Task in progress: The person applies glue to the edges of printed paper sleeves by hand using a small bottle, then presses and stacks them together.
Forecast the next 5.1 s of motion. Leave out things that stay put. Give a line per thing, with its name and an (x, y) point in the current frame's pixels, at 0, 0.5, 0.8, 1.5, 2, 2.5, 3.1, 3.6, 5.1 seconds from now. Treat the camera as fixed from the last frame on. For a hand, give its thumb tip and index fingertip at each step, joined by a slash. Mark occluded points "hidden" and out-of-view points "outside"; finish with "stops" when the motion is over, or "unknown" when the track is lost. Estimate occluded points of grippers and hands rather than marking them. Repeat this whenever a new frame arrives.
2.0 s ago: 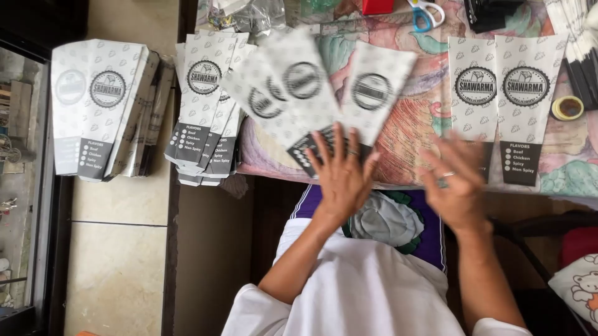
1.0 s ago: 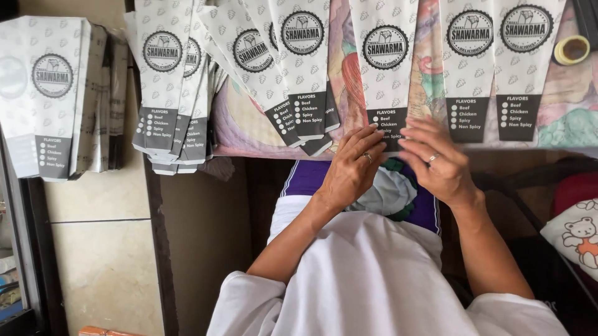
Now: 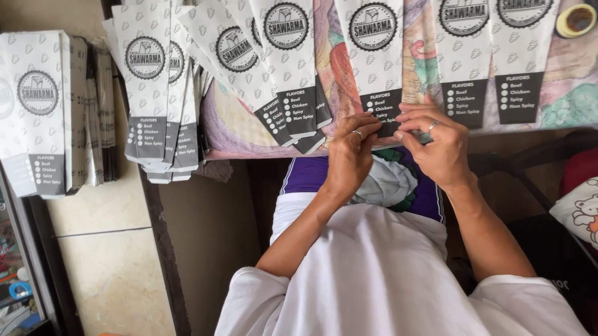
printed shawarma paper sleeve: (376, 49) (404, 47) (421, 42) (414, 46) stops
printed shawarma paper sleeve: hidden hidden hidden (305, 51) (348, 47) (351, 52) (355, 50) (373, 51) (375, 52)
printed shawarma paper sleeve: (290, 47) (290, 47) (290, 47) (265, 50) (240, 60) stops
printed shawarma paper sleeve: (246, 66) (246, 66) (246, 66) (227, 72) (192, 86) stops
left hand: (377, 132)/(381, 125) (390, 130)/(407, 117) (408, 128)/(423, 114) (294, 115)/(272, 85) (360, 139)/(358, 127) (359, 138)/(357, 134) (338, 138)/(364, 116) (364, 133)/(376, 116) (335, 146)/(333, 140)
right hand: (392, 128)/(400, 130) (454, 118)/(462, 105) (459, 115)/(467, 103) (322, 148)/(323, 110) (360, 143)/(363, 125) (365, 135)/(371, 135) (419, 115)/(415, 105) (418, 121)/(425, 108) (344, 145)/(348, 140)

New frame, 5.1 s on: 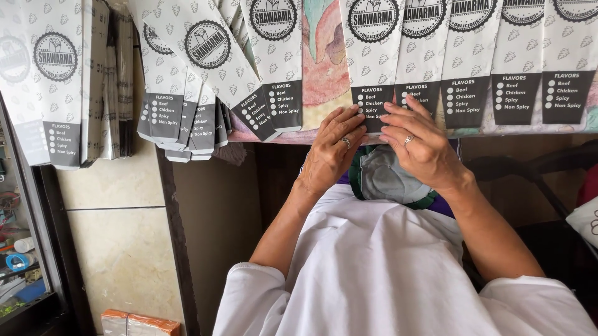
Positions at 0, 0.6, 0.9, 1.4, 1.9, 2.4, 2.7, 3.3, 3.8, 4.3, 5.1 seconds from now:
printed shawarma paper sleeve: (277, 39) (277, 39) (277, 39) (277, 39) (325, 44) (322, 46) (322, 46) (324, 46) stops
printed shawarma paper sleeve: (220, 63) (220, 63) (220, 63) (220, 63) (220, 63) (220, 63) (220, 63) (220, 63) (220, 63) (288, 48) (285, 51)
left hand: (368, 135)/(366, 129) (360, 130)/(370, 119) (363, 131)/(379, 117) (311, 119)/(326, 92) (338, 116)/(348, 89) (334, 139)/(331, 131) (331, 136)/(330, 129) (330, 126)/(327, 121) (275, 121)/(283, 101) (299, 119)/(313, 91) (289, 135)/(287, 133)
right hand: (378, 134)/(382, 129) (391, 122)/(388, 122) (413, 124)/(416, 109) (371, 128)/(372, 111) (362, 128)/(361, 112) (335, 137)/(342, 131) (337, 132)/(342, 131) (342, 126)/(345, 125) (347, 128)/(344, 124) (346, 130)/(339, 124) (300, 134)/(305, 133)

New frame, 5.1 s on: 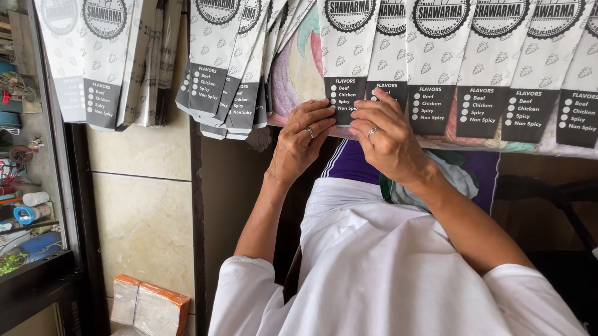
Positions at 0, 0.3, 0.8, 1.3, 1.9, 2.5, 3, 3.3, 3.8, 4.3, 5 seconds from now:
printed shawarma paper sleeve: (213, 32) (213, 32) (213, 32) (221, 28) (263, 33) (289, 39) (291, 45) (292, 45) (320, 30) (394, 17) (394, 17)
left hand: (337, 125)/(336, 122) (337, 116)/(334, 115) (292, 105)/(305, 101) (226, 88)/(230, 71) (290, 88)/(290, 71) (295, 104)/(302, 92) (293, 122)/(289, 116) (291, 116)/(288, 114) (304, 116)/(301, 110) (338, 117)/(355, 108) outside
right hand: (348, 125)/(353, 125) (352, 119)/(358, 121) (352, 120)/(356, 120) (351, 120)/(356, 122) (351, 120)/(352, 119) (347, 117)/(340, 114) (301, 123)/(305, 119) (300, 116)/(308, 118) (318, 117)/(323, 117) (546, 97)/(572, 82) outside

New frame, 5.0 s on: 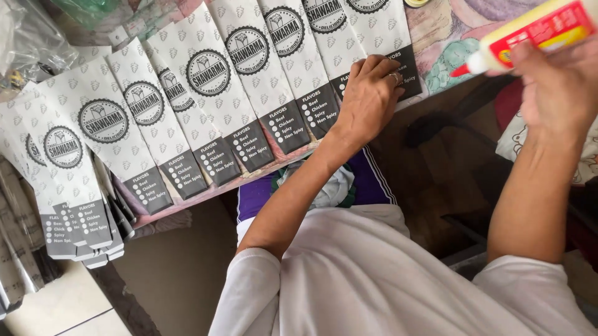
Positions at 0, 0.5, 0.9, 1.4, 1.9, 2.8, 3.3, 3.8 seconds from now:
white glue bottle with red tip: (533, 39) (473, 75) (458, 81) (466, 78) (456, 84) (493, 84) (408, 103) (433, 99)
left hand: (399, 89)/(395, 84) (397, 114)/(399, 81) (396, 115)/(398, 80) (411, 104)/(399, 81) (385, 85)/(398, 83) (368, 88)/(375, 81) (362, 132)/(355, 102) (360, 119)/(357, 102)
right hand: (517, 42)/(553, 12) (447, 84)/(475, 64) (438, 90)/(462, 72) (446, 87)/(471, 64) (436, 91)/(458, 75) (483, 88)/(515, 67) (395, 108)/(409, 96) (420, 104)/(439, 93)

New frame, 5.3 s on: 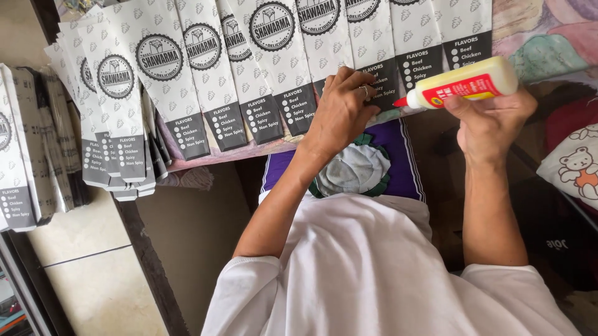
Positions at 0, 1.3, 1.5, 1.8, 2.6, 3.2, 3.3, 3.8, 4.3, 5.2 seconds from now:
white glue bottle with red tip: (460, 86) (447, 92) (476, 91) (416, 95) (404, 99) (426, 93) (416, 92) (330, 112) (355, 106) (319, 110)
left hand: (378, 111)/(374, 95) (354, 102)/(374, 92) (351, 95)/(368, 85) (337, 119)/(336, 106) (338, 119)/(338, 108) (313, 106)/(332, 101) (304, 101)/(309, 99) (301, 146)/(296, 121) (300, 134)/(298, 117) (262, 135)/(257, 126)
right hand: (445, 94)/(464, 84) (434, 98)/(451, 84) (464, 98)/(483, 91) (404, 104)/(419, 95) (391, 107)/(405, 93) (416, 102)/(434, 87) (410, 104)/(435, 88) (324, 126)/(332, 104) (343, 115)/(355, 101) (310, 120)/(319, 104)

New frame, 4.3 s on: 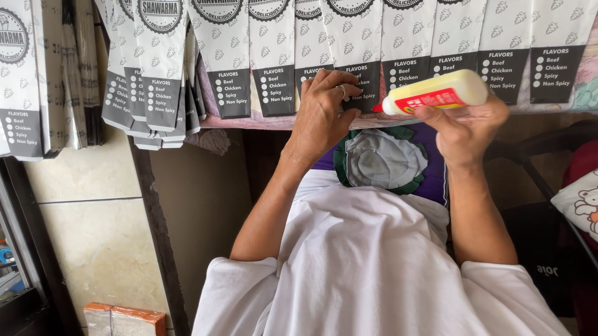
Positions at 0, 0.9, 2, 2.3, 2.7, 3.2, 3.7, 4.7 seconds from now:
white glue bottle with red tip: (433, 95) (392, 92) (347, 97) (392, 90) (329, 90) (306, 93) (305, 93) (264, 86)
left hand: (355, 114)/(359, 95) (314, 107)/(312, 96) (296, 100)/(313, 96) (291, 100)/(311, 92) (271, 121)/(266, 101) (272, 122)/(265, 101) (257, 108)/(267, 100) (222, 122)/(217, 100)
right hand: (416, 103)/(433, 90) (380, 100)/(393, 85) (334, 107)/(347, 98) (381, 98)/(396, 81) (319, 101)/(329, 91) (296, 106)/(303, 89) (295, 104)/(305, 90) (257, 100)/(266, 83)

